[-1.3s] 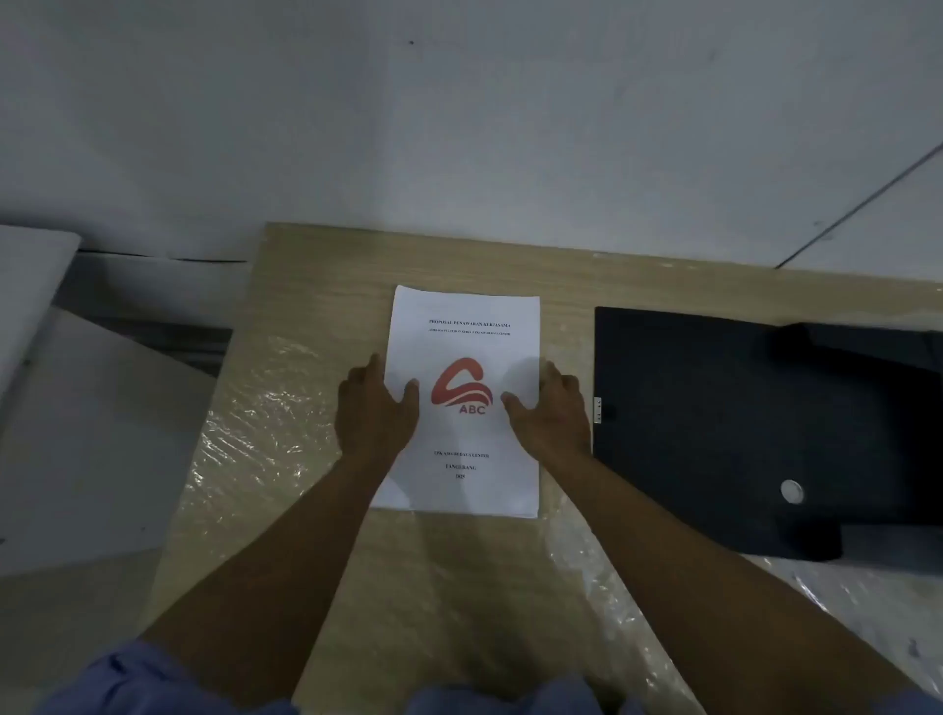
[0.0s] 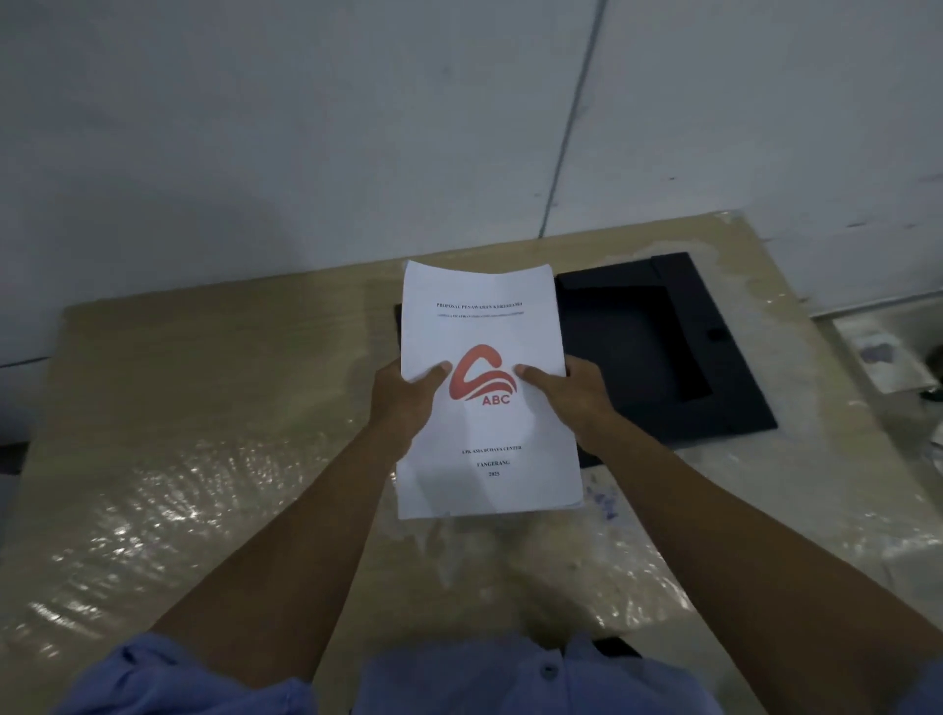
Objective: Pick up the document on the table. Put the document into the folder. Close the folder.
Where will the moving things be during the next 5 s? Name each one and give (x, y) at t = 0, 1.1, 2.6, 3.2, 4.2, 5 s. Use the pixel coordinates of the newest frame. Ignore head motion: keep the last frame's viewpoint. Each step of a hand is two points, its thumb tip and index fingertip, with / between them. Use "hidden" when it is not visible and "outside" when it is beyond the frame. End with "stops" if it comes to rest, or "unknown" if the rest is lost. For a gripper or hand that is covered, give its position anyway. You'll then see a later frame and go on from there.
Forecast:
white document with red ABC logo: (485, 389) (535, 371) (663, 347) (663, 347) (663, 347) hidden
black box folder: (626, 354) (626, 354) (626, 354) (593, 364) (683, 343) (653, 341)
left hand: (446, 361)/(437, 360) (497, 347)/(476, 353) (527, 371)/(500, 354) (466, 359)/(406, 382) (674, 247)/(679, 269) (665, 372)/(649, 336)
right hand: (518, 369)/(527, 371) (684, 425)/(721, 380) (679, 427)/(720, 384) (680, 427)/(721, 385) (769, 284)/(749, 271) (706, 358)/(735, 311)

